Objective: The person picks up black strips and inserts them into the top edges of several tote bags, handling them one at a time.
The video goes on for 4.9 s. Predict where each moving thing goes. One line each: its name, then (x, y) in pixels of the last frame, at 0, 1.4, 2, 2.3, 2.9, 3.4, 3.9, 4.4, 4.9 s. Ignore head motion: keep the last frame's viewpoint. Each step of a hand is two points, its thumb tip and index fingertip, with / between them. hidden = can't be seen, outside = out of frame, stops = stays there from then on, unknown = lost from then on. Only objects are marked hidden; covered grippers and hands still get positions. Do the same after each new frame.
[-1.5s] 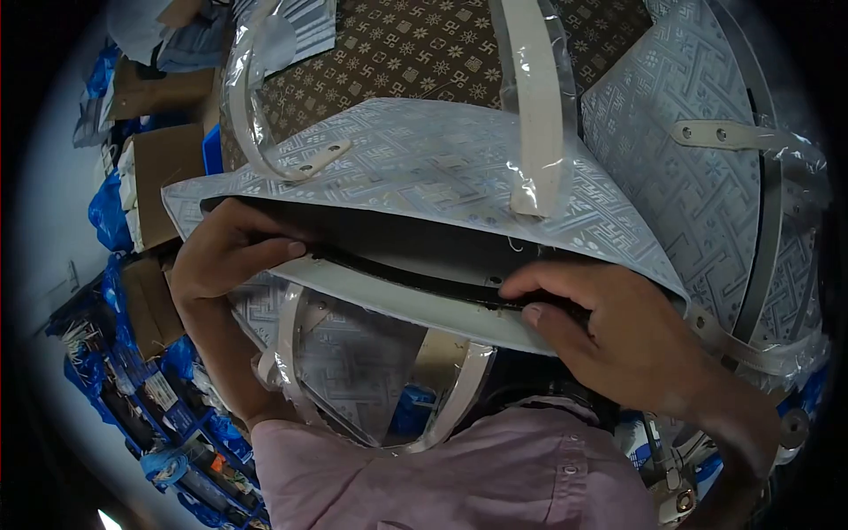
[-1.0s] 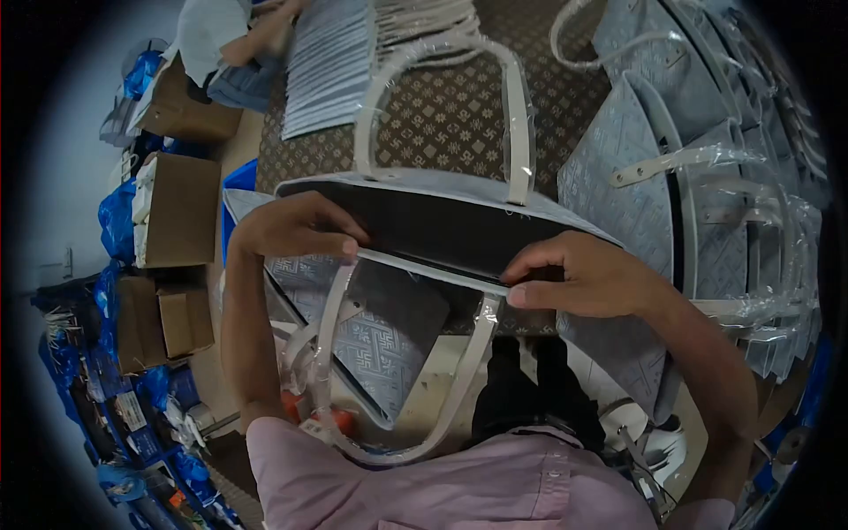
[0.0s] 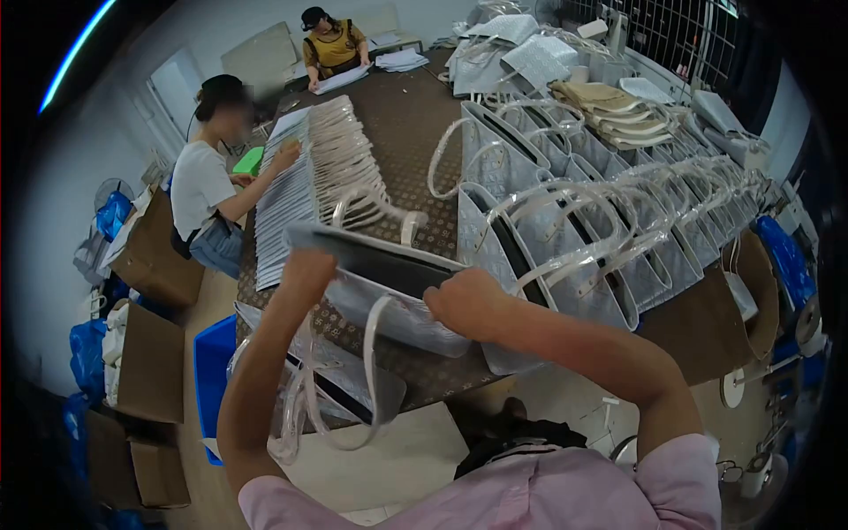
silver patterned tote bag: (384, 285) (453, 285) (440, 300) (430, 301) (442, 303) (433, 292) (441, 301) stops
long black strip: hidden hidden hidden hidden hidden (332, 469) (293, 406) (378, 481) (506, 504)
left hand: (330, 279)/(326, 277) (439, 243)/(449, 231) (475, 272)/(464, 283) (384, 311)/(399, 321) (481, 295)/(485, 267) (467, 341)/(450, 315) (328, 409)/(321, 426) (412, 476)/(407, 472) (514, 499)/(524, 497)
right hand: (442, 314)/(449, 304) (576, 236)/(565, 216) (566, 259)/(557, 249) (562, 273)/(563, 263) (585, 280)/(582, 261) (482, 436)/(473, 429) (421, 479)/(418, 472) (444, 477)/(439, 468) (528, 486)/(527, 490)

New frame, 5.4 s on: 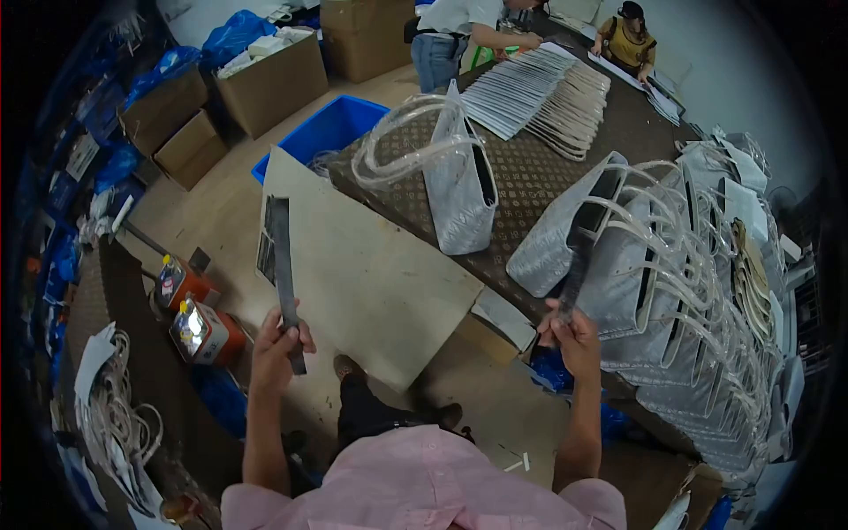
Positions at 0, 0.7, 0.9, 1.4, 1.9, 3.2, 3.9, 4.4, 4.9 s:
silver patterned tote bag: (460, 175) (457, 175) (464, 173) (468, 171) (470, 181) (458, 156) stops
long black strip: (575, 274) (424, 100) (572, 126) (480, 82) (505, 91) (470, 97) (465, 115) stops
long black strip: (286, 281) (341, 165) (330, 169) (302, 138) (503, 123) (461, 81) (468, 113) (469, 112) (464, 107)
left hand: (303, 327)/(309, 308) (356, 156)/(365, 164) (351, 172)/(360, 174) (345, 157)/(351, 165) (467, 122)/(471, 118) (444, 86)/(448, 80) (430, 105)/(444, 85) stops
right hand: (558, 314)/(551, 303) (445, 132)/(447, 122) (543, 129)/(539, 134) (488, 126)/(498, 121) (484, 134)/(489, 144) (508, 129)/(511, 121) (512, 148)/(520, 137) (510, 147)/(518, 136) (519, 138)/(521, 134)

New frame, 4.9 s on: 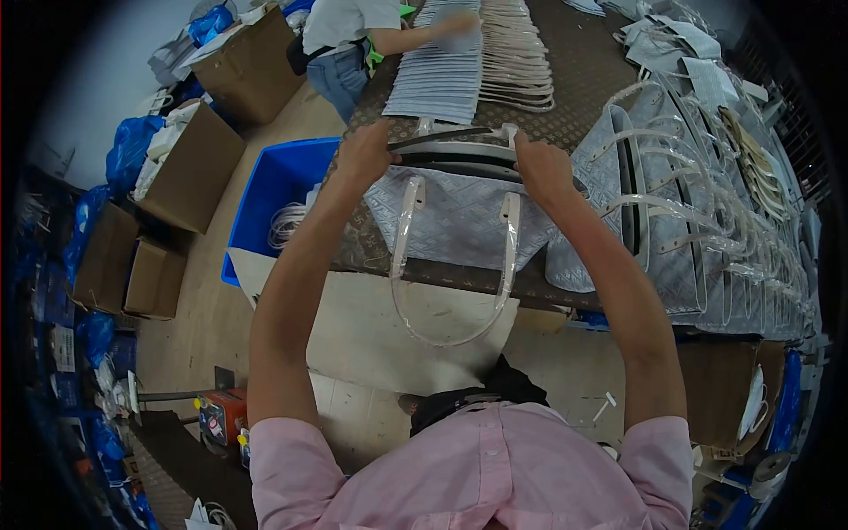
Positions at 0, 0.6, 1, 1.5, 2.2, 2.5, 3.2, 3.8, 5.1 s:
silver patterned tote bag: (457, 205) (461, 203) (463, 208) (472, 214) (467, 206) (450, 219) (464, 233) (463, 218) (450, 219)
long black strip: (453, 159) (457, 158) (467, 160) (484, 165) hidden hidden hidden hidden hidden
long black strip: (435, 136) (434, 130) (420, 124) (478, 145) (462, 225) (453, 255) (454, 274) (459, 253) hidden
left hand: (396, 158)/(387, 124) (397, 152)/(384, 145) (388, 150)/(376, 139) (439, 155)/(432, 140) (410, 218)/(406, 220) (397, 250)/(395, 247) (390, 265)/(388, 265) (386, 263)/(406, 238) (352, 161)/(339, 139)
right hand: (526, 156)/(526, 148) (526, 157)/(524, 149) (550, 166)/(554, 158) (524, 147)/(515, 122) (519, 235)/(516, 228) (518, 258)/(509, 255) (521, 276)/(510, 275) (527, 272)/(517, 260) (480, 257)/(492, 250)

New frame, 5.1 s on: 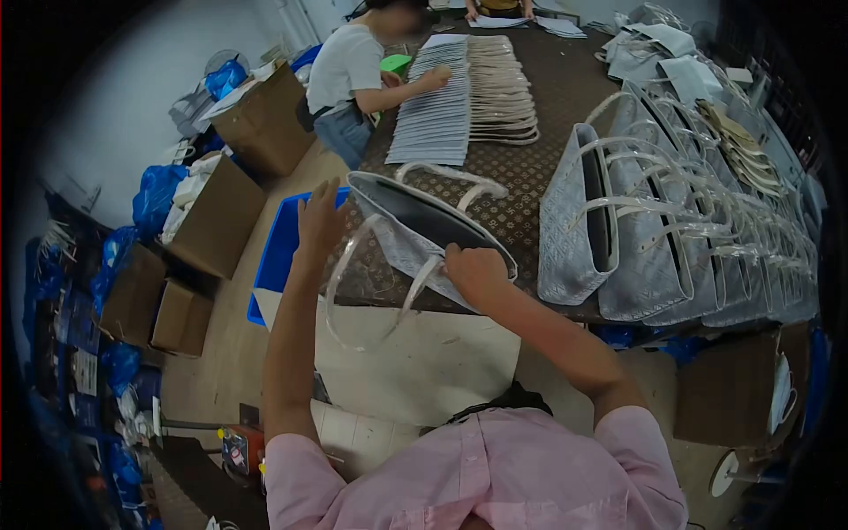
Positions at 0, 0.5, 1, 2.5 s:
silver patterned tote bag: (427, 241) (435, 240) (526, 206) (538, 232)
left hand: (348, 202)/(336, 185) (431, 263)/(414, 254) (472, 165)/(474, 161) (471, 477)/(465, 475)
right hand: (453, 270)/(463, 264) (449, 215)/(449, 208) (553, 197)/(549, 192) (564, 467)/(563, 463)

